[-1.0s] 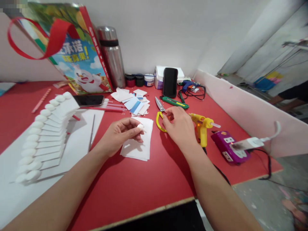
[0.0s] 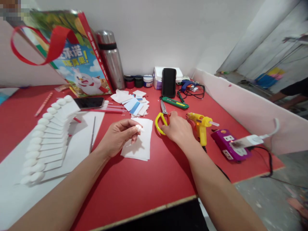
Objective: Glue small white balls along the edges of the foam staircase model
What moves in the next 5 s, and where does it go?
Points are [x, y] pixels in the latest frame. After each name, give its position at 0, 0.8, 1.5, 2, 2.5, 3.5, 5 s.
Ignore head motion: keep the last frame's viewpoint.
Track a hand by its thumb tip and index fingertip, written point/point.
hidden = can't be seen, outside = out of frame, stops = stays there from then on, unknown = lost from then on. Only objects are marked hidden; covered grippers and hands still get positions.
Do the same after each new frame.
small white ball: [139, 128] [133, 121] [138, 125] [138, 126] [142, 129] [143, 131] [143, 132]
yellow and red handled scissors: [164, 116] [159, 141] [153, 146] [154, 147] [168, 139] [161, 152] [161, 152]
left hand: [140, 128]/[140, 128] [135, 123]/[134, 122] [140, 129]/[137, 125] [140, 130]/[136, 128] [143, 131]/[142, 126] [144, 135]/[140, 130] [145, 133]/[142, 133]
right hand: [165, 126]/[169, 119] [148, 155]/[157, 131] [148, 157]/[152, 137] [146, 155]/[151, 136] [159, 141]/[164, 132] [151, 162]/[159, 142] [152, 157]/[159, 141]

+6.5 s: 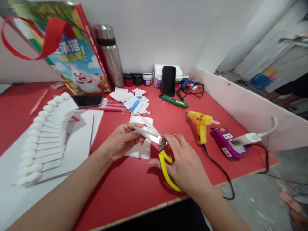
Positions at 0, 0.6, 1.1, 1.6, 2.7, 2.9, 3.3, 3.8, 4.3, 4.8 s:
small white ball: [145, 130] [144, 129] [146, 130] [144, 127] [146, 129] [146, 129] [147, 129] [148, 132] [144, 130] [141, 124]
yellow and red handled scissors: [165, 149] [165, 149] [174, 148] [174, 145] [163, 149] [164, 149] [165, 152] [172, 154] [173, 134] [170, 135]
left hand: [144, 131]/[146, 129] [145, 131]/[146, 132] [146, 132]/[147, 128] [143, 126]/[142, 124] [146, 132]/[143, 127] [146, 131]/[142, 129] [146, 132]/[143, 129] [148, 133]/[147, 131] [144, 127]/[147, 128] [140, 121]/[142, 123]
right hand: [152, 157]/[163, 137] [155, 155]/[164, 140] [162, 150]/[168, 142] [163, 147]/[170, 140] [154, 152]/[161, 141] [155, 152]/[161, 142] [155, 155]/[163, 141] [159, 157]/[165, 148] [173, 136]/[176, 134] [150, 123]/[148, 120]

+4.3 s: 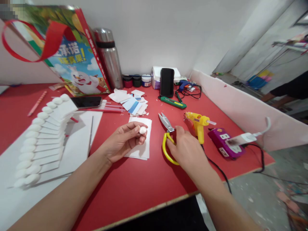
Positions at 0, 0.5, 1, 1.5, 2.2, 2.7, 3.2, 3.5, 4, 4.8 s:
small white ball: [143, 130] [140, 125] [140, 123] [138, 122] [139, 124] [139, 123] stops
left hand: [143, 128]/[146, 128] [139, 122]/[141, 124] [138, 121]/[139, 123] [138, 123]/[136, 121] [142, 125]/[139, 122] [136, 121]/[138, 119] [139, 125]/[138, 116] [140, 125]/[139, 116] [138, 124]/[136, 121] [139, 124]/[139, 118]
right hand: [171, 137]/[175, 135] [149, 124]/[147, 121] [139, 126]/[138, 120] [138, 125]/[139, 121] [138, 124]/[141, 126] [139, 122]/[141, 121] [138, 125]/[140, 123] [140, 124]/[141, 121] [143, 118]/[144, 117] [140, 122]/[143, 118]

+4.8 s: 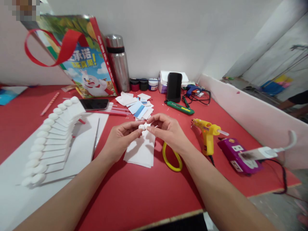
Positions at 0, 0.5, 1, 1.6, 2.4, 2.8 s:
small white ball: [143, 127] [143, 130] [142, 128] [143, 129] [146, 132] [146, 133]
yellow and red handled scissors: [174, 144] [174, 144] [175, 141] [182, 137] [167, 154] [167, 154]
left hand: [144, 130]/[144, 123] [148, 133]/[144, 128] [143, 130]/[141, 126] [143, 130]/[142, 127] [146, 135]/[144, 131] [146, 136]/[144, 131]
right hand: [145, 129]/[148, 124] [148, 129]/[148, 132] [181, 153]/[182, 145] [179, 147]/[179, 133] [157, 161]/[165, 144] [158, 161]/[165, 144]

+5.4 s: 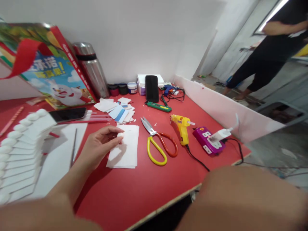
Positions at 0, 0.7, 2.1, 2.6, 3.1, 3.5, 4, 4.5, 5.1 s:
small white ball: [120, 135] [104, 132] [93, 136] [93, 136] hidden hidden hidden hidden hidden
white paper sheet: [124, 146] [124, 146] [124, 146] [124, 146] [124, 146] [124, 146] [125, 149] [124, 142] [116, 127]
left hand: [122, 138]/[121, 132] [105, 133]/[107, 131] [108, 130]/[109, 141] [186, 189]/[204, 189] [135, 130]/[140, 135] [100, 123]/[104, 139] [109, 127]/[112, 126] [109, 127]/[119, 128] [113, 130]/[115, 129]

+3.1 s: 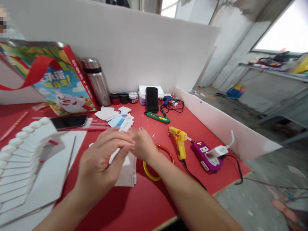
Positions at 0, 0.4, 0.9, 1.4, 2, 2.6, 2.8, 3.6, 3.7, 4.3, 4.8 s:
white paper sheet: [123, 164] [123, 164] [119, 160] [120, 153] [111, 140] [112, 145] [115, 146] [117, 145] stops
left hand: [131, 145]/[136, 149] [99, 134]/[101, 149] [107, 137]/[110, 136] [107, 138]/[117, 138] [111, 141]/[113, 140] [105, 133]/[104, 137] [108, 134]/[109, 134] [111, 137]/[111, 134] stops
right hand: [127, 139]/[124, 142] [122, 162]/[122, 158] [123, 158]/[124, 154] [129, 153]/[127, 154] [131, 126]/[138, 127] [136, 119]/[143, 127] [136, 118]/[134, 123] [132, 123]/[141, 127] [131, 125]/[140, 128] [131, 129]/[135, 124] [139, 120]/[145, 122]

